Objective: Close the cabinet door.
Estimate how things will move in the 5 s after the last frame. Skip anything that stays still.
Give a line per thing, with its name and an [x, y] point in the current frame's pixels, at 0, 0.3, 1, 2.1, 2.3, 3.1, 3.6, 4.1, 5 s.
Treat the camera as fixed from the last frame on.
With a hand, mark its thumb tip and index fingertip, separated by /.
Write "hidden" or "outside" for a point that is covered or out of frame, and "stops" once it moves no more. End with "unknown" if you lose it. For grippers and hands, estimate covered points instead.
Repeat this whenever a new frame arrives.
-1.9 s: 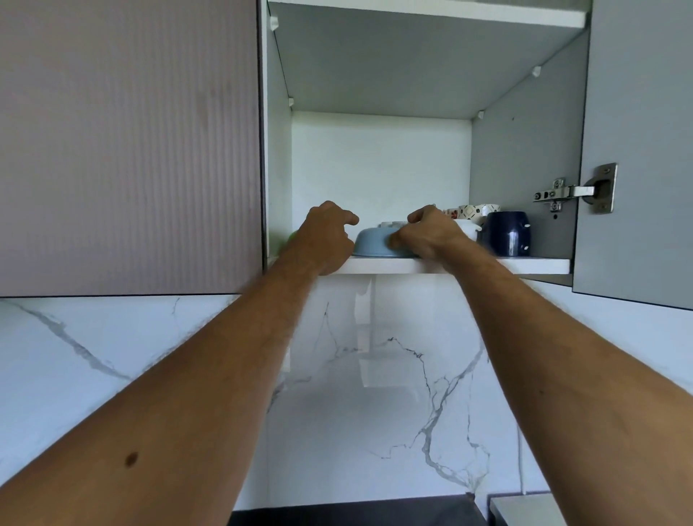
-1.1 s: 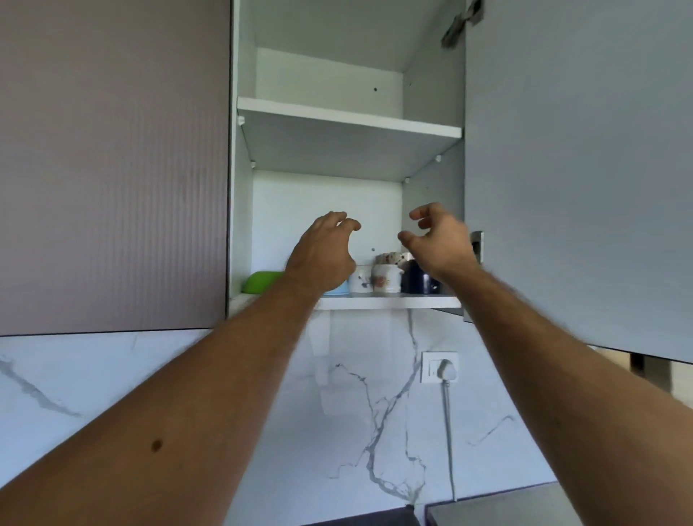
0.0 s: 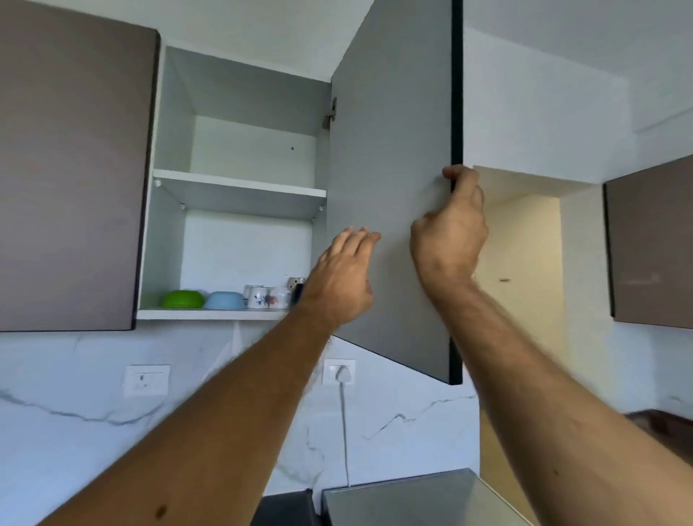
brown cabinet door with a paper drawing: [395, 184] [320, 165] [227, 193] [223, 202] [215, 202] stops
left hand: [360, 278]/[375, 231] [273, 243]/[280, 192] [115, 269]/[132, 219] [140, 285]/[146, 250] [117, 277]/[127, 235] outside unknown
right hand: [437, 224]/[450, 172] [299, 205]/[332, 149] [178, 301]/[181, 260] [183, 301]/[189, 270] [171, 304]/[177, 265] outside unknown

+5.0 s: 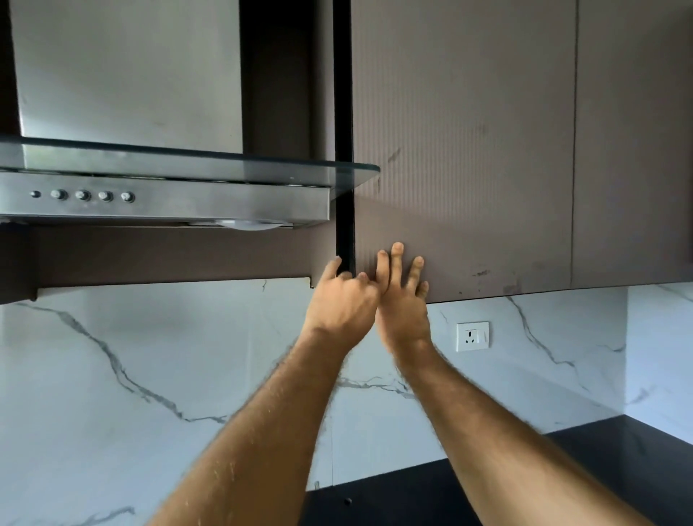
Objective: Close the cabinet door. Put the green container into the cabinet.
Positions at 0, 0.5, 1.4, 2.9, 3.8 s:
plain brown cabinet door with white inner face: [463, 146] [584, 103] outside outside outside
left hand: [363, 292]/[365, 275] [650, 227]/[635, 151] outside unknown
right hand: [379, 299]/[391, 255] [533, 339]/[589, 263] outside unknown

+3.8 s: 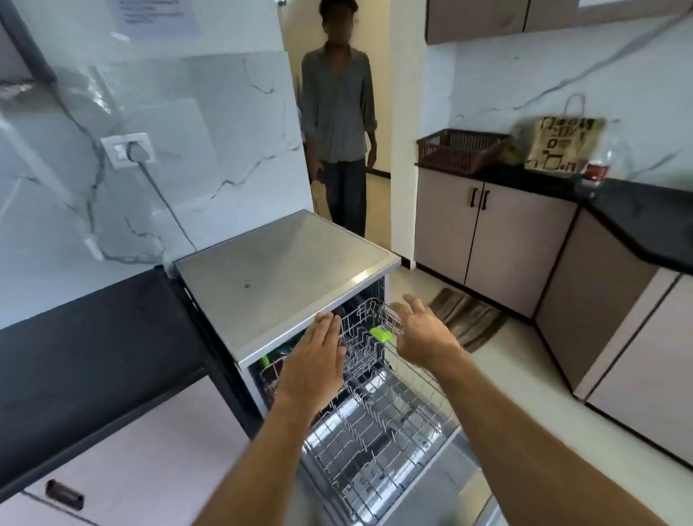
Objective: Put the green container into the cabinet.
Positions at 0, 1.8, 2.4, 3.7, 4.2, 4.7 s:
small green container: hidden [372, 339] [377, 360] [114, 386] outside hidden
left hand: [343, 341]/[335, 312] [352, 339]/[353, 327] [347, 358]/[344, 341] outside unknown
right hand: [405, 341]/[391, 300] [374, 336]/[367, 319] [367, 360]/[379, 332] [87, 413]/[122, 358] outside unknown

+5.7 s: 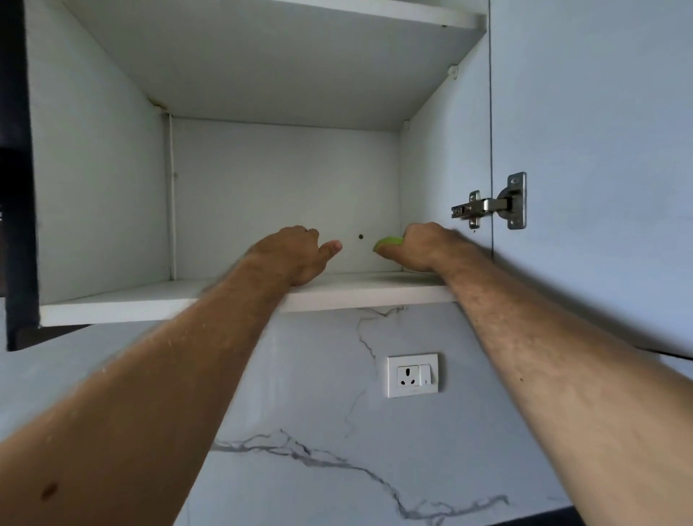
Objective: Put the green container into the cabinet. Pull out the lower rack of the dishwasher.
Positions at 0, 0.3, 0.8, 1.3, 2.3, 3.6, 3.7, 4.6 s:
small green container: [391, 246] [382, 263] [381, 269] [382, 269] [385, 266] [341, 296] [341, 296] hidden
left hand: [336, 241]/[311, 234] [337, 251]/[316, 242] [343, 256]/[319, 251] [348, 276]/[330, 251] [344, 273]/[329, 249] [436, 436]/[435, 369] outside/[478, 432] unknown
right hand: [379, 243]/[409, 243] [373, 268]/[400, 259] [378, 273]/[394, 262] [379, 273]/[388, 267] [380, 273]/[392, 271] outside outside unknown

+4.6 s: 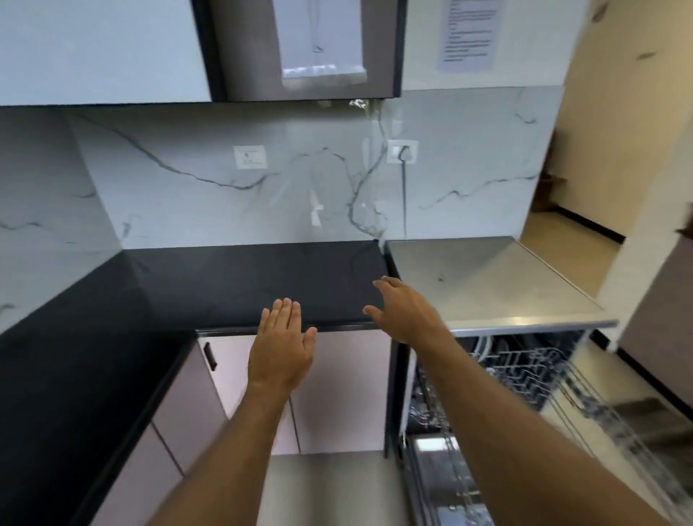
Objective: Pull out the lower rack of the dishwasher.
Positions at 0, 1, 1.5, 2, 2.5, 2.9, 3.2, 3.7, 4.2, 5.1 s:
upper wire dishwasher rack with spray arm: [547, 428] [547, 428] [539, 427] [531, 432] [518, 412] [498, 373] [486, 362] [474, 357] [470, 351] [462, 357]
left hand: [312, 327]/[294, 302] [530, 451]/[502, 425] [560, 499]/[542, 484] outside [540, 494]/[546, 499] [509, 425]/[513, 423] [484, 406]/[492, 398] [475, 370]/[479, 368] [476, 364]/[477, 360] [478, 415]/[467, 401]
right hand: [366, 307]/[378, 279] [603, 465]/[595, 455] [600, 516]/[596, 524] outside [566, 499]/[554, 498] [530, 432]/[525, 436] [511, 400]/[504, 401] [493, 367]/[488, 371] [490, 362]/[484, 360] [489, 407]/[478, 392]

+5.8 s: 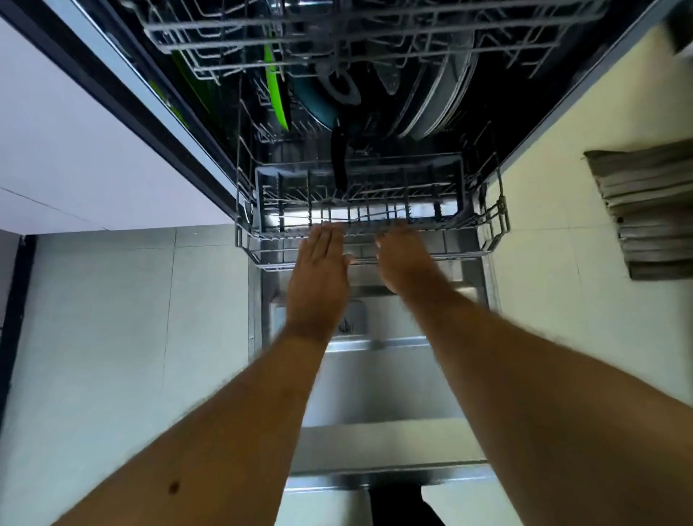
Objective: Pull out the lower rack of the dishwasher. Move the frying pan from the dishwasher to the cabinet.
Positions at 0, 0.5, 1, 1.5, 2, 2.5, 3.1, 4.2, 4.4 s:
lower wire dishwasher rack: [368, 174] [378, 259] [382, 320] [382, 311] stops
teal frying pan with black handle: [328, 89] [328, 89] [328, 89] [328, 89] [328, 89] [336, 234] [325, 238] hidden hidden
left hand: [346, 255]/[336, 225] [349, 353]/[339, 316] [352, 426]/[339, 383] [338, 394]/[327, 355] [336, 281]/[324, 258] [332, 278]/[318, 256] [255, 229]/[237, 152] unknown
right hand: [384, 250]/[385, 239] [395, 352]/[399, 351] [401, 438]/[407, 448] [398, 405]/[400, 411] [358, 304]/[365, 305] [342, 294]/[352, 287] [370, 335]/[394, 337] unknown

